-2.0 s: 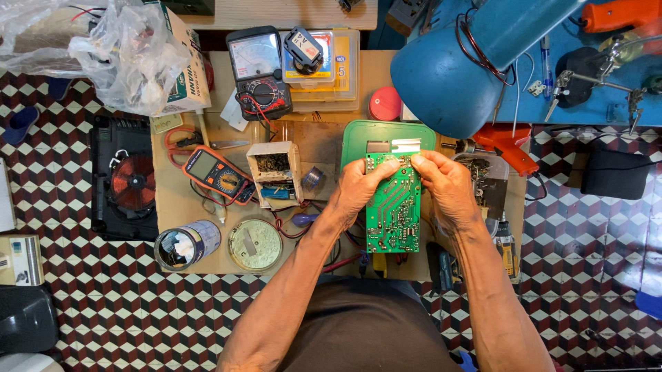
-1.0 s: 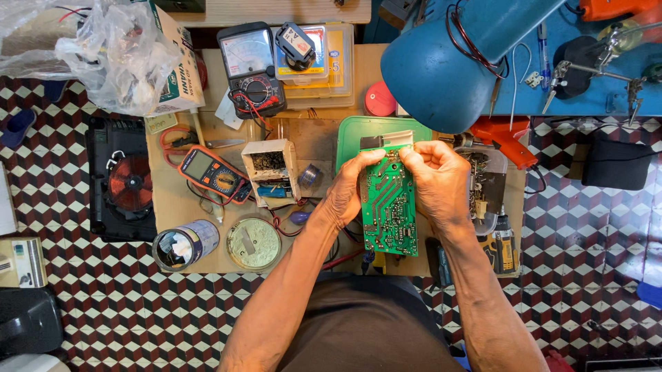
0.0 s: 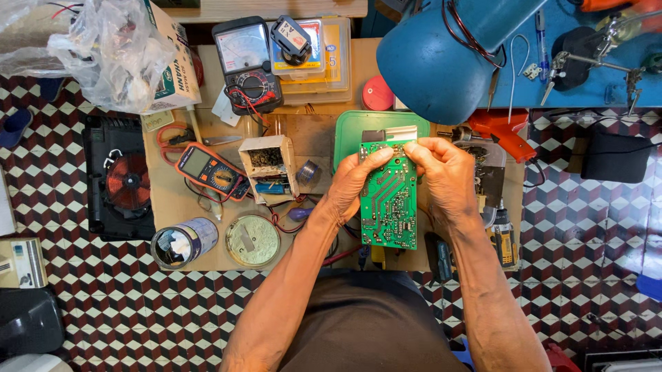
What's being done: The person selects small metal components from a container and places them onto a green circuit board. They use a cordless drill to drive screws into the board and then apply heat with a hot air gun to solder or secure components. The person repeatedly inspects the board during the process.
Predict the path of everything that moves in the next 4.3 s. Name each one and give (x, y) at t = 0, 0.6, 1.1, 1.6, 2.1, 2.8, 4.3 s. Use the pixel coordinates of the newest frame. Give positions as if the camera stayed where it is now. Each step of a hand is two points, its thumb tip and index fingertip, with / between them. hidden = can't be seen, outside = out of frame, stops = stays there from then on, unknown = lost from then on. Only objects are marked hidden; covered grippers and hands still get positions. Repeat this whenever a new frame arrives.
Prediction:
left hand: (385, 152)/(396, 153) (406, 166)/(402, 144) (400, 165)/(399, 150) (387, 162)/(396, 157) (382, 157)/(394, 155) (387, 158)/(400, 158) (397, 168)/(404, 161)
right hand: (411, 148)/(409, 146) (429, 156)/(420, 138) (423, 158)/(416, 142) (415, 157)/(411, 149) (398, 149)/(404, 153) (416, 153)/(412, 152) (421, 163)/(416, 148)

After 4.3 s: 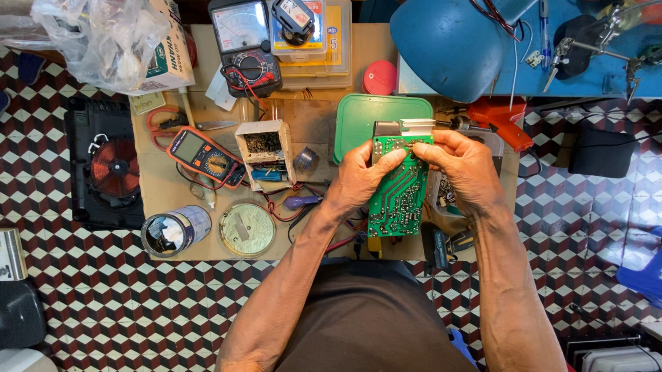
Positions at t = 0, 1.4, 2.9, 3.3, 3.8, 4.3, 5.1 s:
green circuit board: (399, 183) (374, 175) (381, 152) (379, 149) (375, 145) (372, 153) (372, 153)
left hand: (400, 154)/(405, 148) (367, 135)/(380, 133) (373, 143)/(369, 126) (370, 141)/(353, 126) (362, 136)/(343, 117) (316, 131)/(307, 102) (283, 252)/(279, 243)
right hand: (423, 149)/(417, 135) (394, 120)/(399, 123) (405, 103)/(398, 106) (420, 138)/(418, 131) (401, 188)/(416, 166) (466, 215)/(454, 207) (428, 232)/(428, 203)

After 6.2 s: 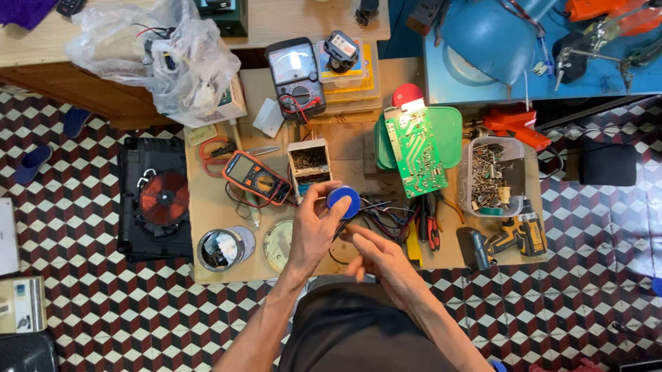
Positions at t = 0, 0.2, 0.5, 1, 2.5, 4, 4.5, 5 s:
blue spool of solder wire: (342, 203) (327, 216) (318, 231) (348, 212) (354, 191) hidden hidden hidden
orange soldering gun: (513, 125) (513, 125) (513, 125) (513, 125) (513, 125) (614, 191) (512, 166) (490, 153)
left hand: (344, 200)/(338, 186) (326, 216)/(320, 199) (321, 231)/(320, 212) (347, 214)/(348, 196) (360, 167)/(359, 164) (382, 142)/(378, 143) (399, 134)/(390, 138) (394, 141)/(387, 145)
right hand: (363, 239)/(348, 232) (376, 212)/(364, 196) (456, 189)/(427, 188) (392, 201)/(387, 190) (518, 227)/(501, 227) (589, 223)/(577, 226) (466, 191)/(468, 186) (453, 178)/(455, 174)

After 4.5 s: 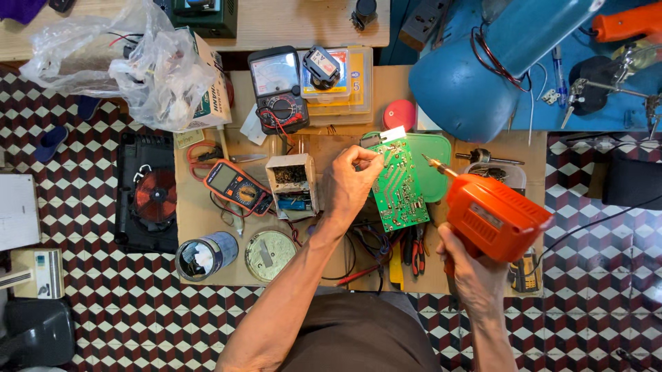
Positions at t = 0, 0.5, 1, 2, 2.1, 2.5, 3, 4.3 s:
orange soldering gun: (492, 218) (473, 195) (464, 191) (460, 187) stops
right hand: (444, 231)/(449, 225) (433, 215)/(437, 208) (426, 211)/(430, 207) stops

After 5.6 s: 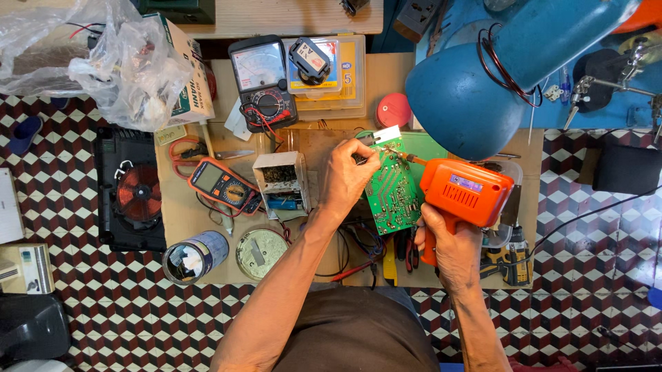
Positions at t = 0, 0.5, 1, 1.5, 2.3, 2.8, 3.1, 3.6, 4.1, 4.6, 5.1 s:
orange soldering gun: (464, 193) (464, 193) (464, 193) (465, 193) (465, 194) (496, 214) (482, 218) (471, 213) (465, 212) (471, 210) (475, 214)
left hand: (377, 156)/(369, 156) (377, 155)/(371, 156) (379, 154)/(372, 154) (379, 154)/(372, 153) (379, 152)/(372, 152) (361, 154)/(356, 154) (331, 159)/(330, 161) (304, 185)/(301, 180) (307, 192)/(310, 188) (298, 193)/(303, 196) (302, 203)/(306, 202)

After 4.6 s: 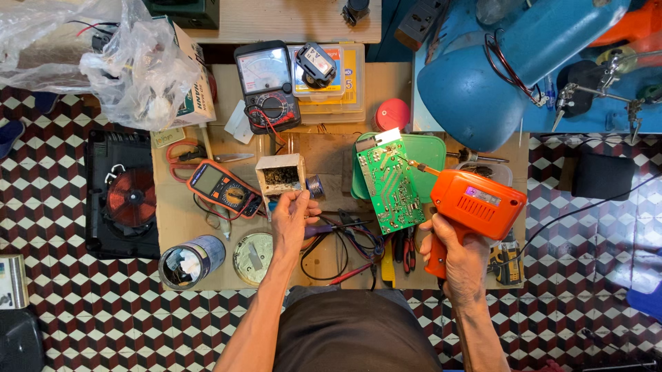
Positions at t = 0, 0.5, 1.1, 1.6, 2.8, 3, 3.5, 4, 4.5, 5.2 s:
left hand: (304, 195)/(308, 198) (308, 204)/(312, 204) (362, 174)/(360, 174) (383, 165)/(378, 165) stops

